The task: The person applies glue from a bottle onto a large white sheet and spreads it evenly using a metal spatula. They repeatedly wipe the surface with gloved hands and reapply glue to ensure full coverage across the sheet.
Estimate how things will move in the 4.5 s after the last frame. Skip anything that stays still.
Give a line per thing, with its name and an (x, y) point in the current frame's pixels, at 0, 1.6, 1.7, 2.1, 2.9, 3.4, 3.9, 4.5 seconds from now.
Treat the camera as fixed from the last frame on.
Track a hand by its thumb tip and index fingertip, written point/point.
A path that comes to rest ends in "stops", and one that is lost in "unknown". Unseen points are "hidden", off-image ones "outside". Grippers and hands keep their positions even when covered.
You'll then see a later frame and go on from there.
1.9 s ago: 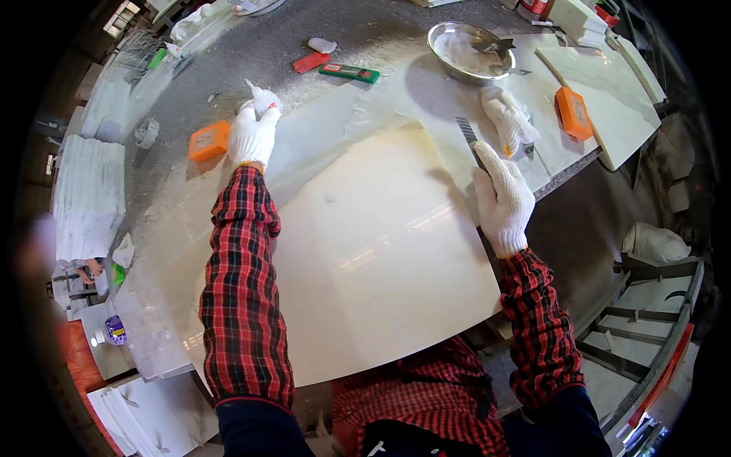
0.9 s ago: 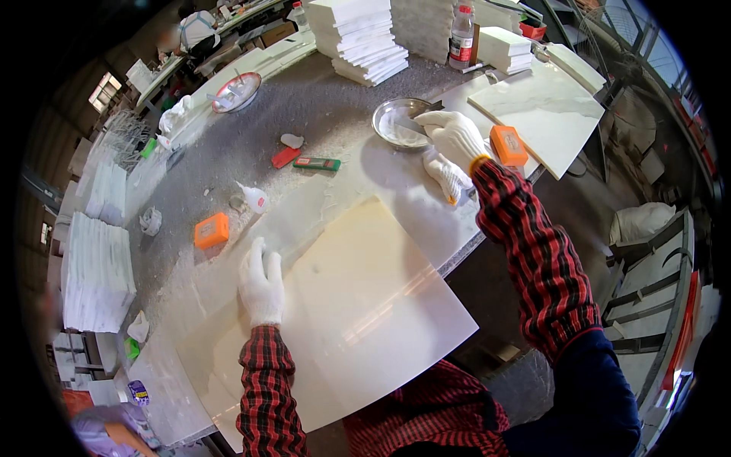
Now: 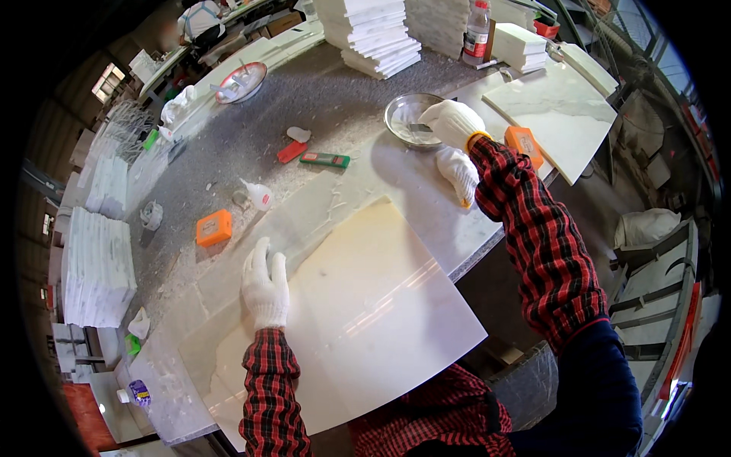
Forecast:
thin metal scraper blade: (420, 127) (423, 251) (423, 246) (404, 223) (405, 219) stops
left hand: (275, 257)/(263, 242) (343, 338)/(312, 302) (352, 346)/(317, 308) (392, 337)/(353, 292) (341, 291)/(334, 255) (353, 278)/(370, 250) (356, 295)/(380, 265) (355, 308)/(382, 275)
right hand: (433, 121)/(425, 122) (452, 259)/(439, 249) (450, 253)/(438, 242) (430, 231)/(419, 218) stops

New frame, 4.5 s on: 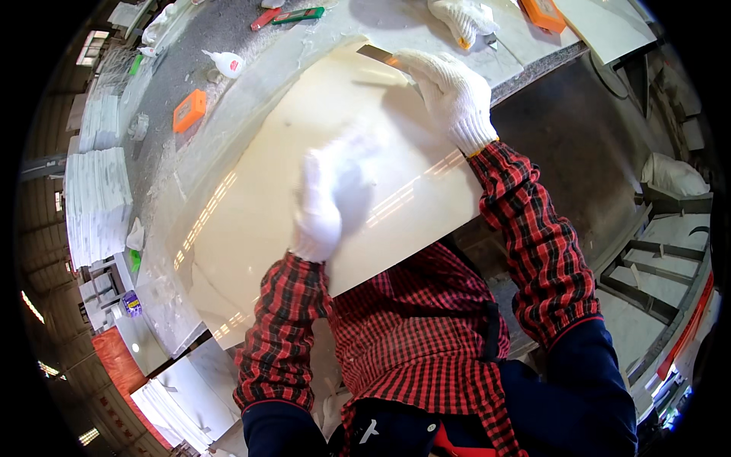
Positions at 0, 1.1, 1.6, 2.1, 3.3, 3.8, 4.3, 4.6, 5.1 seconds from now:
thin metal scraper blade: (382, 56) (380, 80) (349, 134) (355, 143) (311, 239) (401, 149) (357, 143) (336, 147) (350, 140)
left hand: (302, 148)/(355, 120) (258, 164)/(279, 139) (321, 160)/(319, 125) (327, 159)/(332, 128) (289, 215)/(248, 182) (357, 223)/(344, 182) (279, 230)/(246, 208) stops
right hand: (418, 73)/(402, 54) (415, 87)/(400, 73) (383, 138)/(369, 130) (380, 156)/(367, 140) (339, 248)/(318, 222) (422, 171)/(416, 149) (383, 161)/(375, 138) (366, 161)/(364, 147) (369, 159)/(363, 141)

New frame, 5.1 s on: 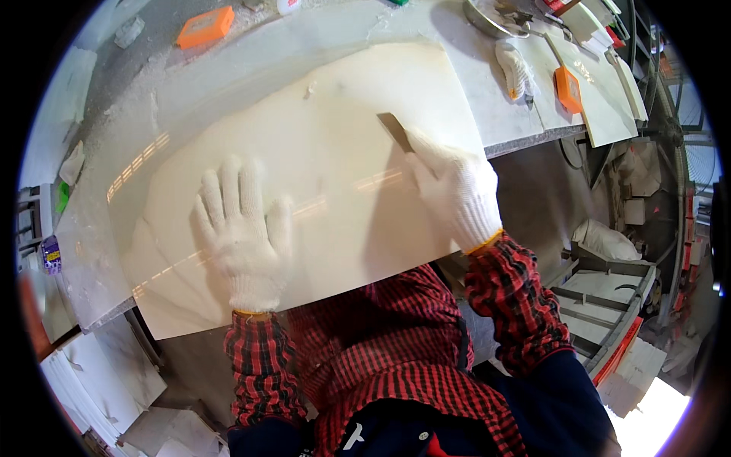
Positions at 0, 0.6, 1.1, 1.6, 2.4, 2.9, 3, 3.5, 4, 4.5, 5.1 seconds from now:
thin metal scraper blade: (396, 131) (389, 134) (490, 127) (502, 160) (380, 127) (378, 150) (405, 137) (443, 200) (420, 197) (420, 195) (497, 131)
left hand: (276, 201)/(247, 162) (275, 203)/(249, 164) (299, 221)/(291, 182) (361, 151)/(370, 119) (301, 77)/(304, 50) (299, 75)/(303, 50) (294, 71)/(298, 46) (364, 190)/(364, 145) (370, 200)/(363, 150) (409, 231)/(396, 177) (488, 257)/(492, 210)
right hand: (410, 157)/(408, 138) (400, 161)/(400, 136) (497, 155)/(495, 135) (507, 183)/(506, 165) (415, 149)/(398, 126) (416, 159)/(401, 142) (441, 159)/(429, 137) (476, 202)/(466, 200) (454, 194)/(444, 192) (452, 194)/(443, 191) (522, 27)/(522, 31)

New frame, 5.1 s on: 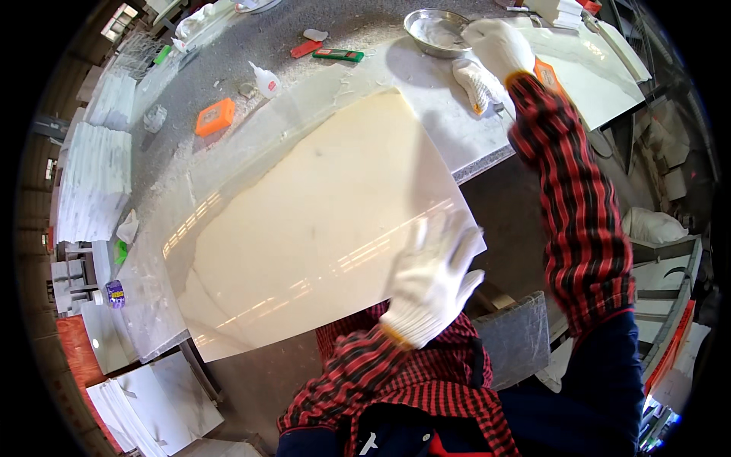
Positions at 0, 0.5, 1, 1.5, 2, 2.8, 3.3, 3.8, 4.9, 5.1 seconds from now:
thin metal scraper blade: (460, 152) (501, 98) (508, 189) (532, 206) (489, 181) (460, 167) (458, 159) (451, 44) (445, 98) (437, 138)
left hand: (475, 275)/(468, 229) (257, 257)/(228, 238) (252, 293)/(234, 278) (237, 171)/(221, 151) (289, 142)/(285, 120) (301, 138)/(294, 113) (318, 105)/(303, 83) (301, 103)/(298, 93) stops
right hand: (465, 37)/(469, 40) (522, 115)/(518, 110) (514, 214)/(506, 206) (528, 228)/(520, 227) (502, 201)/(494, 202) (481, 181)/(475, 182) (487, 165)/(481, 166) (475, 43)/(471, 43) (470, 100)/(462, 101) (464, 138)/(457, 139)

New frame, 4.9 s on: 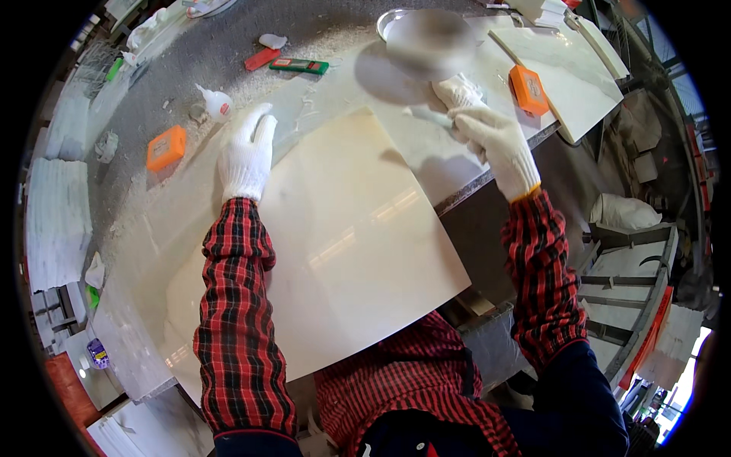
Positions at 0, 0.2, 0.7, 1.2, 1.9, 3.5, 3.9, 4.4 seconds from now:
thin metal scraper blade: (432, 117) (423, 163) (406, 189) (392, 196) (385, 194) (435, 103) hidden hidden
right hand: (461, 121)/(450, 120) (454, 164)/(444, 163) (436, 190)/(428, 186) (424, 199)/(422, 188) (418, 201)/(416, 188) (459, 137)/(453, 119) (443, 64)/(439, 54) (442, 66)/(438, 56)

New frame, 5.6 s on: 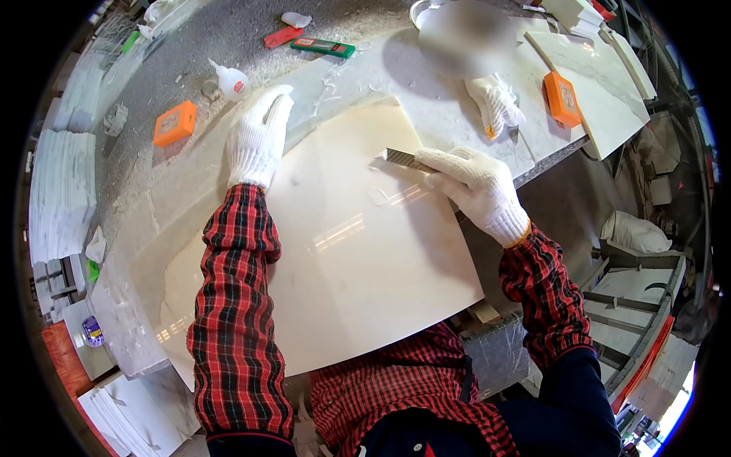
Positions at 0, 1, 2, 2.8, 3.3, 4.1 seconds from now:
thin metal scraper blade: (409, 161) (444, 107) (478, 211) (484, 239) (481, 236) (395, 175)
left hand: (283, 102)/(282, 93) (285, 100)/(284, 90) (260, 131)/(262, 113) (319, 182)/(314, 140) (203, 193)/(193, 173) (238, 153)/(224, 135)
right hand: (436, 179)/(424, 155) (477, 132)/(470, 115) (491, 239)/(487, 218) (494, 269)/(493, 250) (494, 265)/(492, 246) (428, 198)/(420, 181)

